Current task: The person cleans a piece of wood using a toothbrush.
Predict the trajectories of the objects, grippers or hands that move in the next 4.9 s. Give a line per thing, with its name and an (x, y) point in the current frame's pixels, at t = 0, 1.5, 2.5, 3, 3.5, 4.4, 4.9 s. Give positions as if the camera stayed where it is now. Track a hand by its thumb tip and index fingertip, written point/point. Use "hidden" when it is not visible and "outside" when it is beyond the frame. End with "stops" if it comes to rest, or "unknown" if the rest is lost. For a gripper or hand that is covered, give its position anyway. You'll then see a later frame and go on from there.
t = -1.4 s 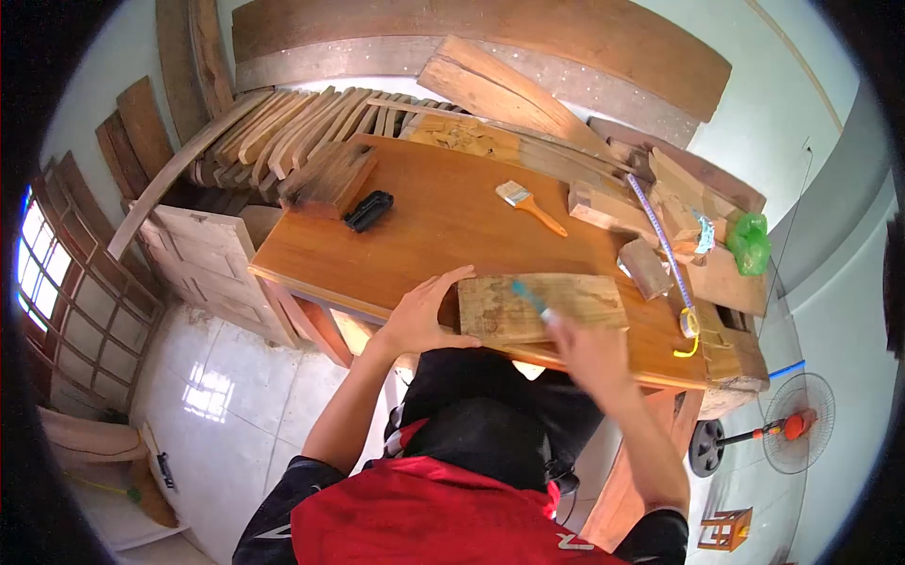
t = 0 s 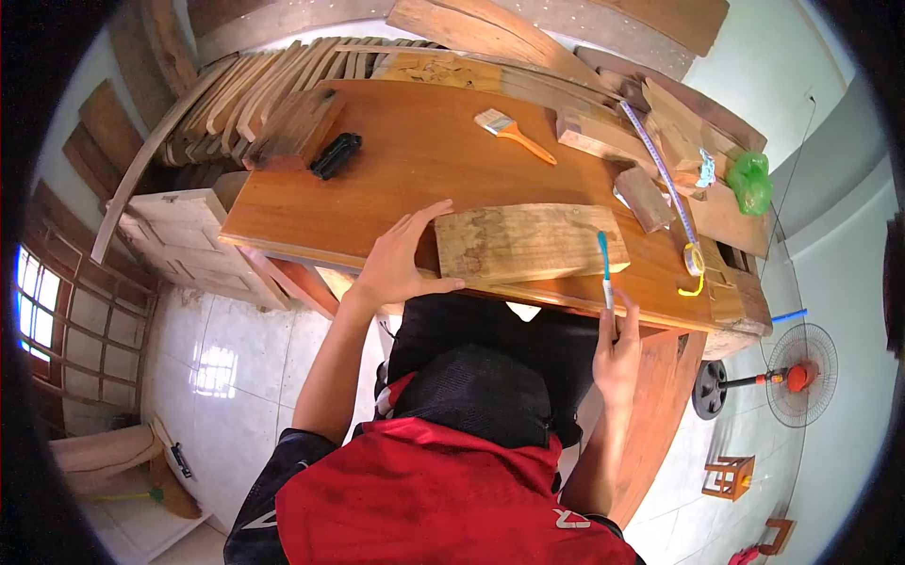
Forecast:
teal and white toothbrush: (607, 277) (552, 285) (510, 288) (607, 267) (490, 288) (550, 259) (531, 255)
right hand: (601, 311)/(610, 288) (571, 313)/(574, 298) (547, 311)/(549, 298) (601, 300)/(613, 266) (518, 313)/(518, 288) (559, 287)/(562, 271) (548, 279)/(550, 264)

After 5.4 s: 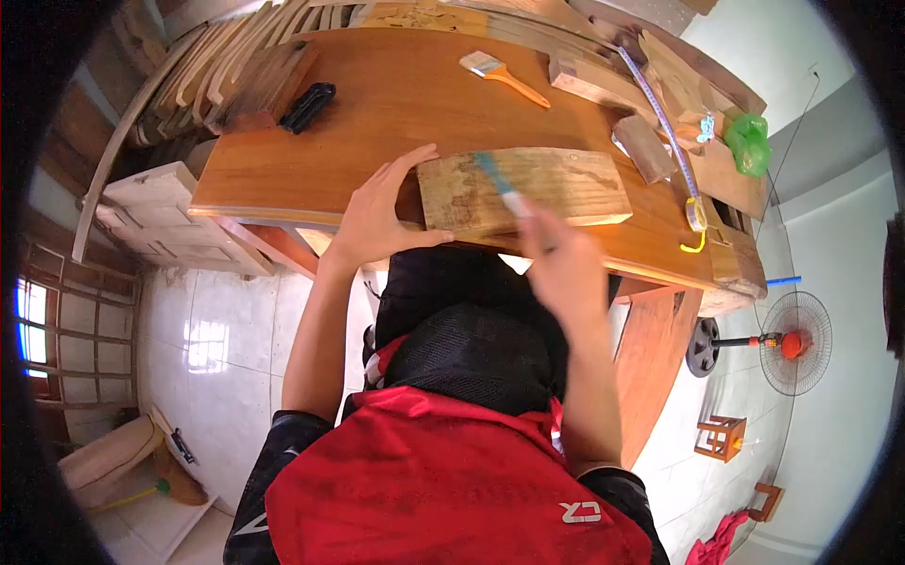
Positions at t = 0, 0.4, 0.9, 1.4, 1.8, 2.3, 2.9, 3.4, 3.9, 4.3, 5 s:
teal and white toothbrush: (511, 198) (590, 189) (565, 196) (525, 179) (465, 209) (483, 219) (506, 207) (490, 233) (521, 207) (486, 232) (572, 200)
right hand: (533, 222)/(535, 206) (596, 211)/(597, 196) (575, 219)/(577, 204) (528, 206)/(523, 186) (500, 217)/(491, 195) (519, 229)/(511, 205) (535, 224)/(530, 202) (537, 234)/(532, 211) (540, 233)/(532, 215) (525, 242)/(518, 220) (586, 225)/(585, 210)

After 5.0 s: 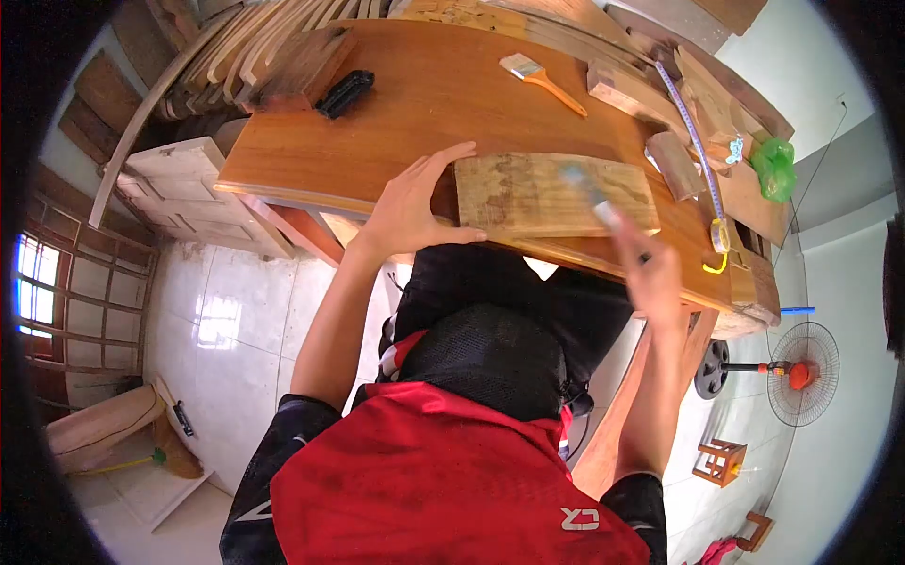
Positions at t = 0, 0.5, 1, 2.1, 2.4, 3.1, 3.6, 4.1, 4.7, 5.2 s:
teal and white toothbrush: (604, 210) (532, 244) (637, 202) (589, 208) (611, 222) (643, 220) (646, 221) (607, 236) (594, 238) (615, 237)
right hand: (615, 237)/(616, 222) (568, 265)/(565, 237) (632, 231)/(631, 217) (604, 234)/(606, 213) (642, 238)/(643, 220) (643, 244)/(645, 228) (642, 248)/(643, 231) (636, 257)/(638, 239) (624, 258)/(624, 237) (608, 272)/(616, 246)

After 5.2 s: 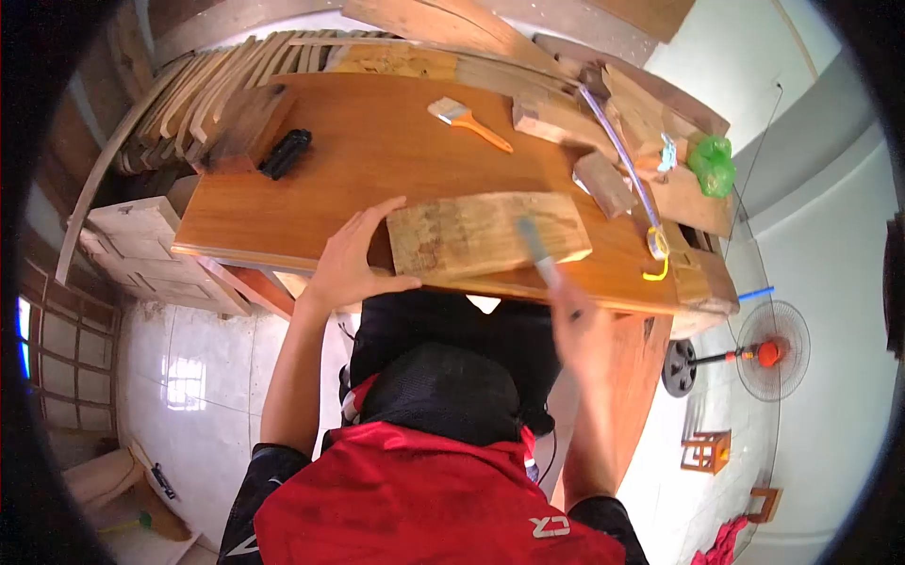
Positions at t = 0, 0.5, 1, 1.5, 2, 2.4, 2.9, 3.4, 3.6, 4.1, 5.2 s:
teal and white toothbrush: (544, 264) (511, 284) (506, 278) (576, 274) (603, 295) (595, 290) (506, 305) (513, 290) (538, 275) (497, 236) (479, 267)
pale stained wooden plank: (488, 233) (486, 233) (485, 234) (488, 235) (489, 235) (488, 235) (485, 235) (492, 232) (502, 212) (498, 198) (500, 204)
left hand: (413, 282)/(400, 197) (415, 284)/(399, 199) (414, 282)/(399, 199) (412, 282)/(400, 199) (410, 278)/(401, 196) (414, 280)/(402, 198) (413, 282)/(402, 198) (437, 271)/(414, 210) (430, 228)/(408, 212) (420, 192)/(405, 187) (447, 252)/(437, 206)
right hand: (541, 298)/(546, 273) (534, 306)/(538, 284) (514, 308)/(515, 284) (573, 307)/(577, 293) (606, 312)/(613, 296) (602, 307)/(607, 290) (527, 333)/(526, 304) (530, 324)/(529, 293) (542, 310)/(546, 279) (506, 268)/(509, 233) (504, 288)/(500, 262)

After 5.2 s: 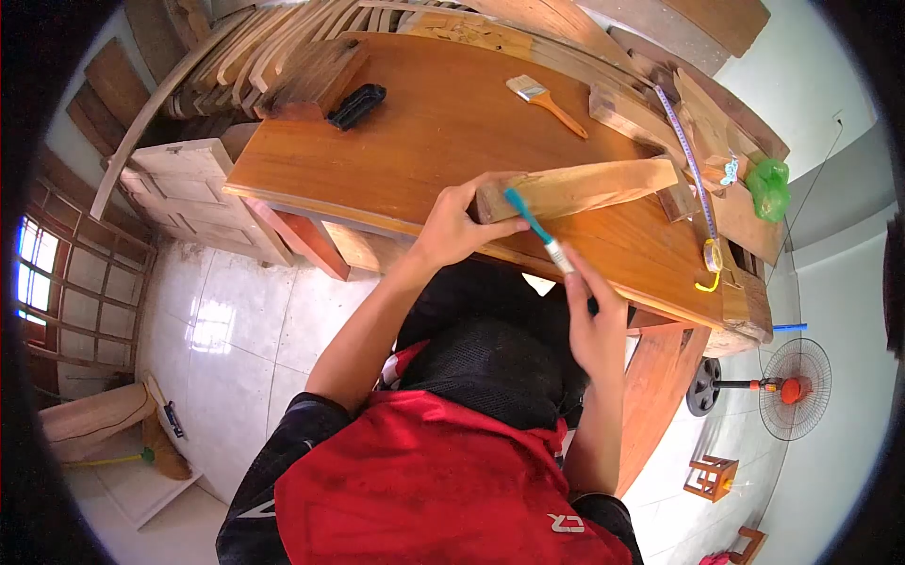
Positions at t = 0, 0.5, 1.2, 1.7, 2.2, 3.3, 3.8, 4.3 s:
teal and white toothbrush: (553, 247) (548, 255) (565, 241) (553, 261) (546, 279) (558, 263) (550, 275) (553, 272)
pale stained wooden plank: (580, 188) (578, 189) (581, 194) (583, 202) (586, 213) (586, 205) stops
left hand: (521, 227)/(516, 179) (520, 234)/(518, 182) (521, 241)/(520, 186) (522, 251)/(527, 191) (525, 257)/(530, 203) stops
right hand: (575, 272)/(573, 245) (566, 282)/(568, 268) (570, 272)/(575, 261) (571, 283)/(573, 273) (570, 299)/(572, 288) (583, 287)/(588, 279) (587, 288)/(590, 279) (577, 294)/(584, 282)

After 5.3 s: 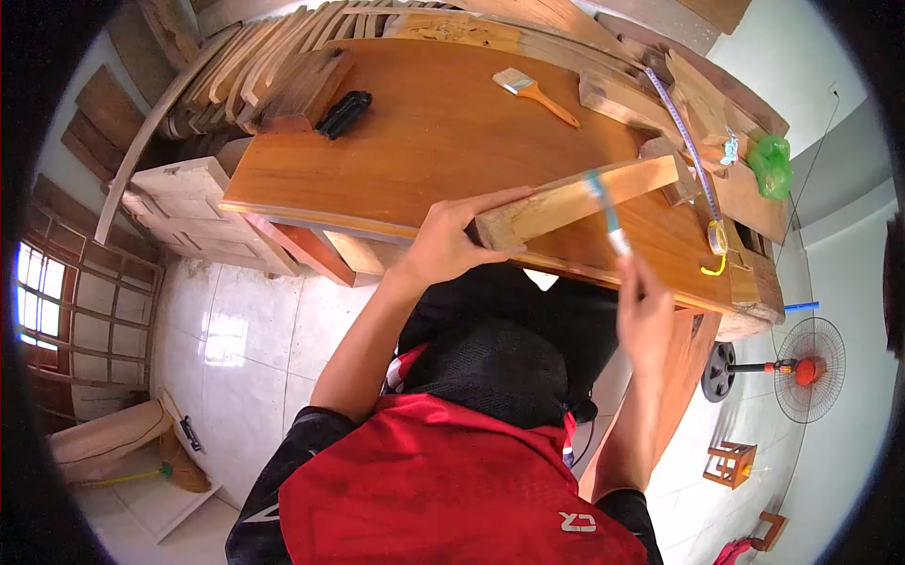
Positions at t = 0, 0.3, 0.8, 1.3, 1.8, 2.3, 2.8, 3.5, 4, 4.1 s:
teal and white toothbrush: (615, 233) (623, 230) (573, 246) (546, 265) (550, 269) (549, 266) (529, 283) (612, 237) (603, 234) (622, 227)
right hand: (608, 269)/(613, 262) (609, 270)/(613, 264) (588, 274)/(589, 269) (574, 278)/(574, 272) (582, 284)/(586, 273) (561, 293)/(567, 281) (556, 297)/(559, 293) (599, 278)/(606, 270) (612, 259)/(612, 264) (613, 259)/(615, 263)

